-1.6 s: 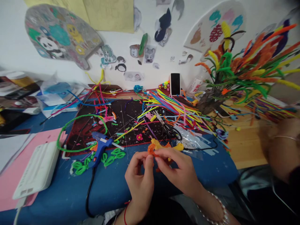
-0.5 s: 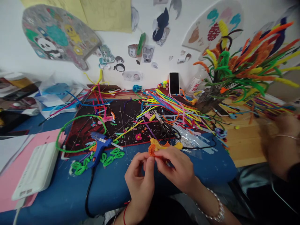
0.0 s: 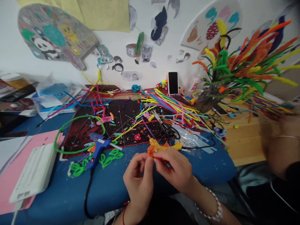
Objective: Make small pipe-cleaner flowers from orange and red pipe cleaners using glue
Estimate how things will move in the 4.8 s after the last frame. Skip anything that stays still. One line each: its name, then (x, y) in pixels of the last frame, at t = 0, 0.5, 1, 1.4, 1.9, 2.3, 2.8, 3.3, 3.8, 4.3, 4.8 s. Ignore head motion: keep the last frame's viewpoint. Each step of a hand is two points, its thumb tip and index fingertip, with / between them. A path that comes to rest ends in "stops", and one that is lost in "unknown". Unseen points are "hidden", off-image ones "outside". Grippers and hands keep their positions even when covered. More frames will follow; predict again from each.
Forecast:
orange looped pipe-cleaner flower piece: (151, 151) (149, 153) (148, 155) (147, 155) (146, 157) (146, 158) (145, 159) (141, 146) (132, 134) (123, 129) (122, 134)
black-handled scissors: (164, 126) (164, 126) (164, 126) (164, 126) (164, 126) (164, 126) (164, 126) (163, 124) (177, 115) (167, 149) (163, 150)
bent orange pipe-cleaner strip: hidden hidden hidden hidden hidden hidden hidden hidden (148, 121) (140, 115) (143, 115)
left hand: (150, 158)/(153, 160) (146, 157)/(146, 155) (147, 158)/(147, 159) (151, 161)/(147, 150) (130, 154)/(133, 164) (150, 158)/(151, 160) (153, 160)/(154, 160) (149, 145)/(149, 148) (139, 133)/(139, 134) (129, 126)/(129, 127) (130, 132)/(131, 133)
right hand: (155, 159)/(153, 158) (159, 159)/(156, 158) (159, 158)/(153, 157) (159, 158)/(152, 157) (158, 158)/(153, 159) (155, 160)/(152, 157) (157, 159)/(152, 158) (166, 135)/(171, 132) (172, 123)/(179, 122) (175, 167)/(172, 157) unknown

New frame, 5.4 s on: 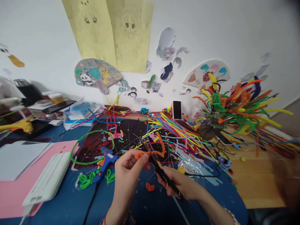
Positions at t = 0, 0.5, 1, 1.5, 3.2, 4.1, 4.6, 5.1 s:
orange looped pipe-cleaner flower piece: (140, 155) (141, 152) (153, 157) (159, 163) (163, 212) (151, 183) (149, 184) (140, 182)
black-handled scissors: (161, 171) (163, 154) hidden hidden hidden hidden hidden hidden
bent orange pipe-cleaner strip: (162, 147) hidden hidden hidden (144, 163) stops
left hand: (147, 154)/(147, 158) (148, 152)/(148, 153) (161, 159)/(159, 163) (162, 167)/(162, 169) outside/(162, 209) (150, 181)/(150, 178) (147, 185)/(146, 182) (142, 179)/(140, 178)
right hand: (164, 195)/(162, 184) (163, 167)/(166, 168) (162, 159)/(158, 152) (168, 168)/(163, 165) (172, 221)/(164, 222) (159, 184)/(156, 184) (153, 183)/(150, 178) (151, 189)/(148, 182)

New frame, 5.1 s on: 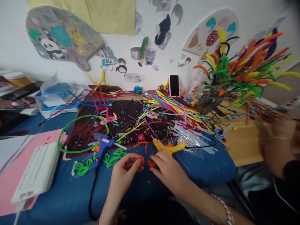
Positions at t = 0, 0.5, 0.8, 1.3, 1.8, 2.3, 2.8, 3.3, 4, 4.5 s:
orange looped pipe-cleaner flower piece: (141, 162) (139, 161) (143, 162) (145, 161) (146, 160) (147, 157) (140, 157) (143, 153) (148, 140) (146, 138)
yellow hot glue gun: (166, 149) (166, 149) (166, 149) (166, 149) (166, 149) (166, 149) (166, 149) (171, 148) (176, 141) (170, 142)
left hand: (143, 159)/(141, 159) (141, 158)/(138, 158) (146, 159)/(145, 159) (149, 158)/(147, 160) (148, 157)/(148, 158) (149, 156)/(149, 157) (141, 155)/(140, 155) (142, 148)/(140, 147) (148, 139)/(145, 141) (147, 138)/(143, 141)
right hand: (152, 166)/(149, 160) (150, 169)/(149, 167) (148, 162)/(145, 160) (150, 162)/(147, 159) (150, 163)/(148, 159) (150, 160)/(150, 158) (162, 158)/(155, 154) (180, 149)/(171, 140) (169, 143)/(172, 143) (165, 142)/(169, 147)

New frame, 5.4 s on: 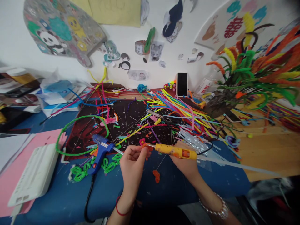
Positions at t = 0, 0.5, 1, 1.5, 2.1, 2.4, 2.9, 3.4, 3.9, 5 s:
orange looped pipe-cleaner flower piece: (147, 148) (147, 148) (147, 150) (146, 165) (159, 170) (157, 174) (145, 168) (144, 168) (142, 170) (143, 172)
small orange heart-shaped pipe-cleaner piece: (157, 176) (157, 176) (157, 176) (157, 176) (157, 176) (156, 176) (156, 177) (158, 173) (152, 170) (147, 172)
yellow hot glue gun: (174, 151) (175, 151) (185, 152) (176, 157) stops
left hand: (147, 147)/(143, 149) (146, 147)/(143, 149) (144, 148)/(142, 149) (145, 163)/(145, 161) (159, 170)/(158, 167) (156, 172)/(160, 176) (142, 166)/(145, 167) (143, 165)/(143, 165) (141, 166)/(141, 167) (141, 169)/(143, 170)
right hand: (170, 147)/(176, 157) (170, 148)/(176, 157) (181, 149)/(181, 153) (186, 156)/(179, 149) (162, 174)/(162, 179) (159, 177)/(159, 184) (158, 177)/(158, 174) (161, 172)/(156, 162) (153, 167)/(149, 161) (148, 170)/(147, 168)

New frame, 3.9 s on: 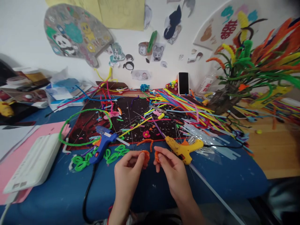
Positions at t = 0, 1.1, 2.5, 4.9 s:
orange looped pipe-cleaner flower piece: (146, 158) (148, 160) (153, 173) (155, 171)
small orange heart-shaped pipe-cleaner piece: (157, 157) (153, 160) (156, 172) (158, 176)
left hand: (145, 153)/(145, 155) (145, 157)/(147, 158) (147, 178)/(153, 174) (125, 179)/(125, 195)
right hand: (158, 154)/(154, 149) (153, 157)/(151, 156) (161, 172)/(158, 173) (165, 174)/(161, 174)

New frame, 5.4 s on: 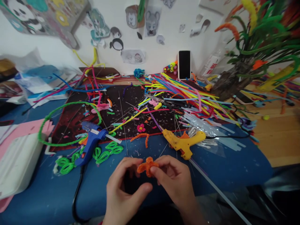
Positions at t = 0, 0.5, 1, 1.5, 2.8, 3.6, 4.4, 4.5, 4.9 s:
orange looped pipe-cleaner flower piece: (145, 167) (144, 170) (144, 168) (143, 167) (154, 183) (151, 182) (150, 192) (151, 186) (152, 181)
small orange heart-shaped pipe-cleaner piece: (152, 167) (151, 167) (151, 166) (148, 166) (160, 178) (159, 181) (157, 190) (159, 187) (159, 182)
left hand: (149, 179)/(141, 164) (145, 170)/(146, 169) (143, 170)/(147, 167) (139, 164)/(140, 164) (140, 192)/(139, 201) (130, 183)/(132, 193) (140, 205)/(145, 213) (123, 202)/(127, 212) (86, 172)/(79, 169)
right hand: (151, 168)/(153, 170) (152, 168)/(148, 165) (154, 165)/(150, 167) (157, 167)/(161, 163) (168, 184)/(163, 189) (155, 182)/(156, 179) (154, 188)/(155, 188) (156, 184)/(157, 184) (157, 182)/(158, 183)

